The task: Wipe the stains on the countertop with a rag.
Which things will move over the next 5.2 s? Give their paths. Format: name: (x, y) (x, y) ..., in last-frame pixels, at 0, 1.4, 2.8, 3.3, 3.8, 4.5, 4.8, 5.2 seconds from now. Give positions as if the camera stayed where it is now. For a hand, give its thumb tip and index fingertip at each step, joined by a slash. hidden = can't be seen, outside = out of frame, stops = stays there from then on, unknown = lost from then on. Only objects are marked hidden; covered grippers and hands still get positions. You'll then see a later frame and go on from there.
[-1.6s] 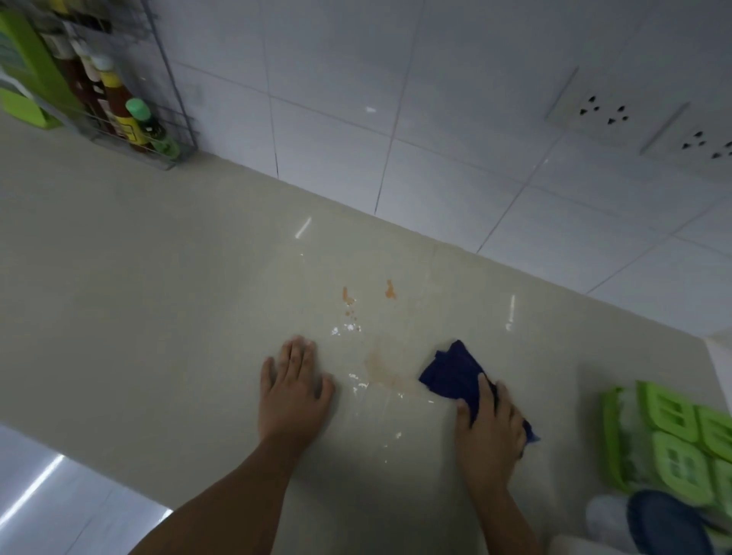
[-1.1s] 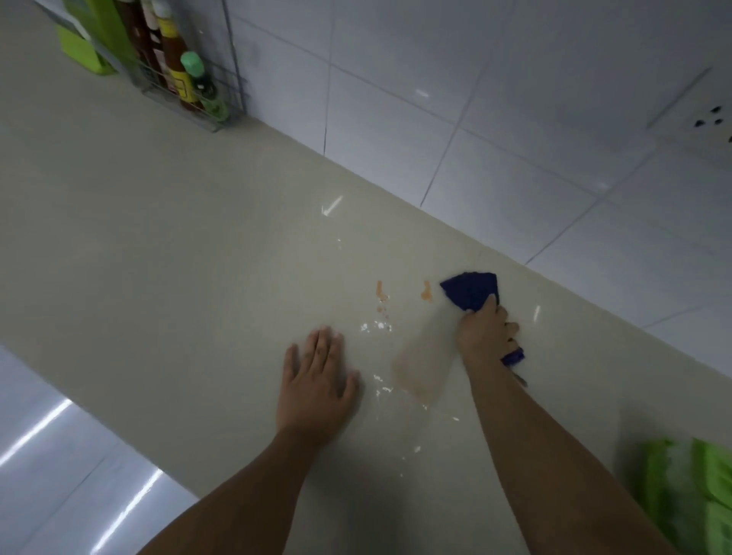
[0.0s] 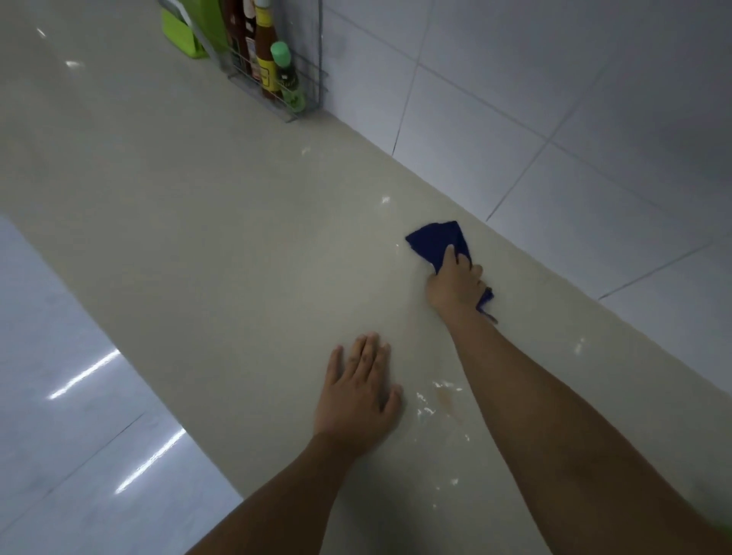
dark blue rag: (446, 254) (473, 390) (552, 494) (459, 514) outside outside outside outside
left hand: (397, 383)/(383, 336) (397, 390)/(383, 341) (335, 429)/(322, 376) (336, 418)/(324, 375) (335, 428)/(322, 378) (334, 421)/(325, 378) (334, 422)/(325, 378) (325, 466)/(322, 409)
right hand: (439, 275)/(453, 246) (466, 416)/(470, 382) (547, 522)/(554, 489) (454, 546)/(449, 504) outside/(523, 554) outside/(446, 551) outside outside

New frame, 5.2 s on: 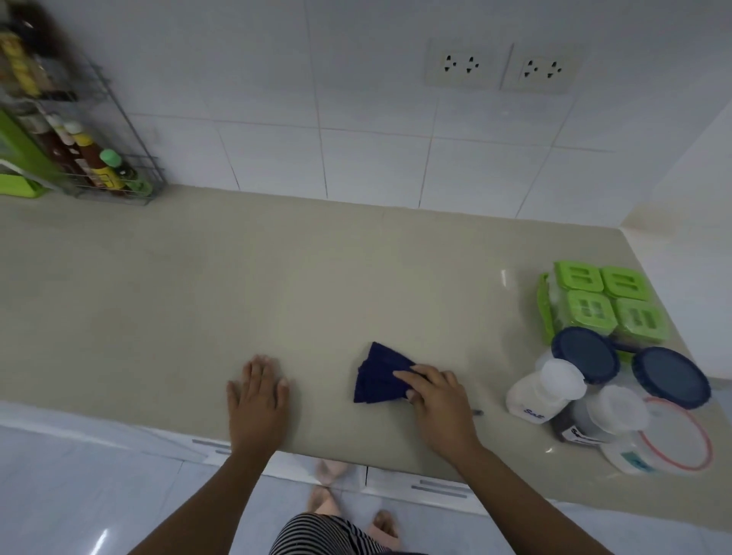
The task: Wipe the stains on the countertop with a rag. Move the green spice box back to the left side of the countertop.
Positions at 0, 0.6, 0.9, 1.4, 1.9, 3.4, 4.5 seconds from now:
dark blue rag: (395, 378) (393, 431) (415, 386) (415, 394) (417, 395) (446, 406) (446, 406)
green spice box: (602, 306) (602, 306) (602, 306) (602, 306) (602, 306) (602, 306) (584, 294)
left hand: (280, 383)/(267, 361) (281, 390)/(267, 366) (316, 389)/(302, 357) (348, 391)/(333, 355) (346, 385)/(336, 376) (550, 289)/(526, 260) (561, 306)/(552, 305)
right hand: (411, 393)/(396, 375) (419, 448)/(396, 431) (435, 408)/(419, 387) (434, 409)/(415, 389) (435, 404)/(415, 380) (654, 285)/(664, 275) (608, 297)/(617, 313)

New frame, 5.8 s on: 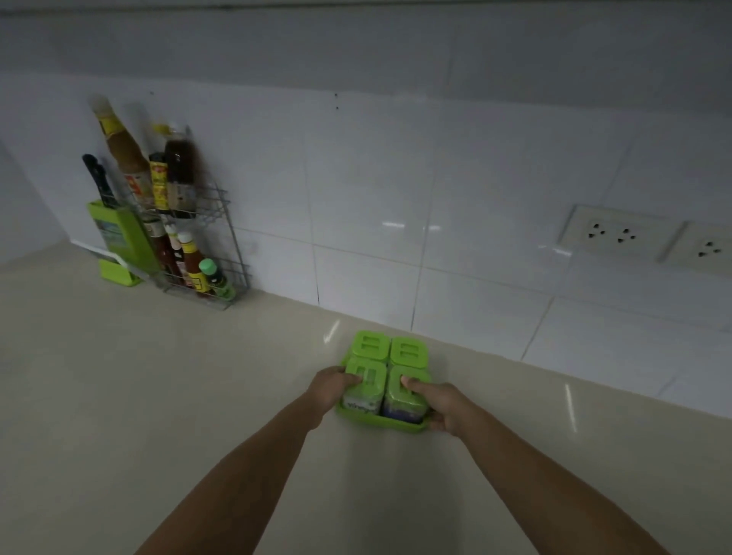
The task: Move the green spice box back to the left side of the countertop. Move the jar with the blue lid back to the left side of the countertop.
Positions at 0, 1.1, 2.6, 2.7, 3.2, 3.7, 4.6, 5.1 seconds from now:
green spice box: (385, 379) (386, 344) (378, 340) stops
jar with blue lid: outside outside outside outside outside (645, 532) (456, 347) (451, 334)
jar with blue lid: outside outside outside outside outside outside (499, 362) (487, 346)
left hand: (360, 382)/(362, 378) (362, 339)/(356, 339) outside outside outside outside/(631, 481) (465, 359)/(448, 320) (459, 342)/(442, 318)
right hand: (399, 383)/(406, 392) (400, 339)/(412, 361) outside outside outside outside (495, 371)/(508, 364) (472, 347)/(491, 342)

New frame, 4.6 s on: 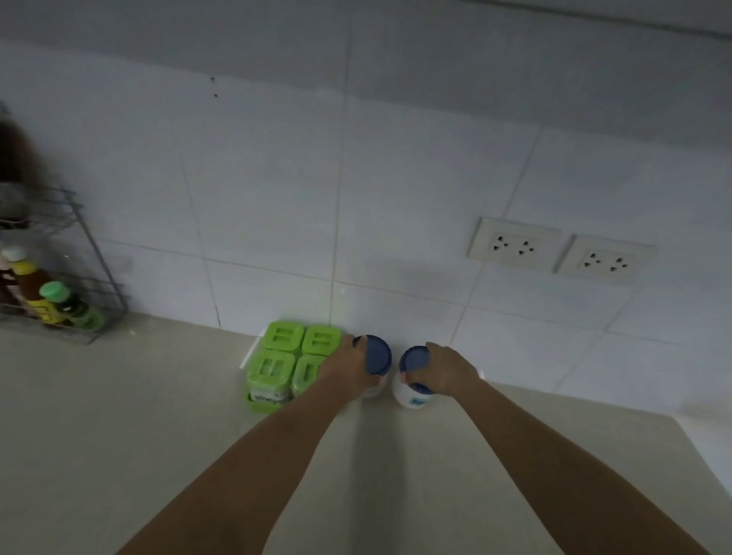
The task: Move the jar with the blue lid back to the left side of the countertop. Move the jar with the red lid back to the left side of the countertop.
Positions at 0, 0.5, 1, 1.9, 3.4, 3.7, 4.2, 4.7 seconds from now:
jar with blue lid: (372, 365) (367, 349) (368, 349) (362, 354) stops
jar with blue lid: (415, 377) (403, 359) stops
jar with red-rimmed lid: outside outside outside outside outside (568, 509) (456, 392) (444, 377)
left hand: (381, 378)/(363, 336) (375, 358)/(357, 333) (379, 360)/(358, 328) outside/(458, 499) outside/(423, 505) (368, 512)/(336, 469) (366, 475)/(336, 435) (365, 466)/(338, 426)
right hand: (411, 388)/(424, 377) (387, 363)/(408, 354) (383, 353)/(405, 349) (624, 554)/(667, 493) outside (533, 470)/(567, 465) (436, 367)/(466, 364) (424, 351)/(460, 346)

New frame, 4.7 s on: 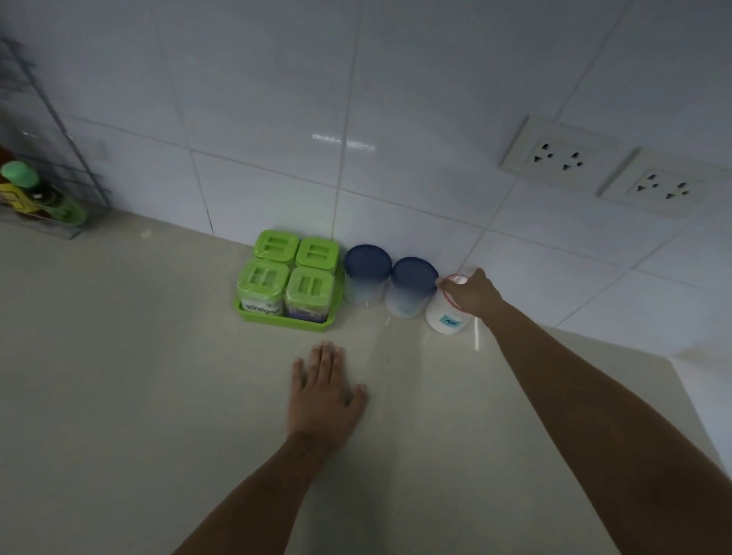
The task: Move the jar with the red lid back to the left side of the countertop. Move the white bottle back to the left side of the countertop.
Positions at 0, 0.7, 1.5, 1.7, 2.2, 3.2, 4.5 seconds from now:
white salt bottle: outside outside outside outside outside (513, 420) (500, 306)
white-capped bottle with dark label: outside outside outside outside outside (567, 443) (526, 312)
left hand: (360, 384)/(336, 344) (361, 385)/(337, 345) outside/(551, 524) outside outside (554, 439)/(543, 381) (516, 303)/(515, 269)
right hand: (433, 278)/(472, 277) (436, 302)/(476, 274) outside/(692, 484) outside outside (595, 458)/(595, 407) (538, 309)/(546, 281)

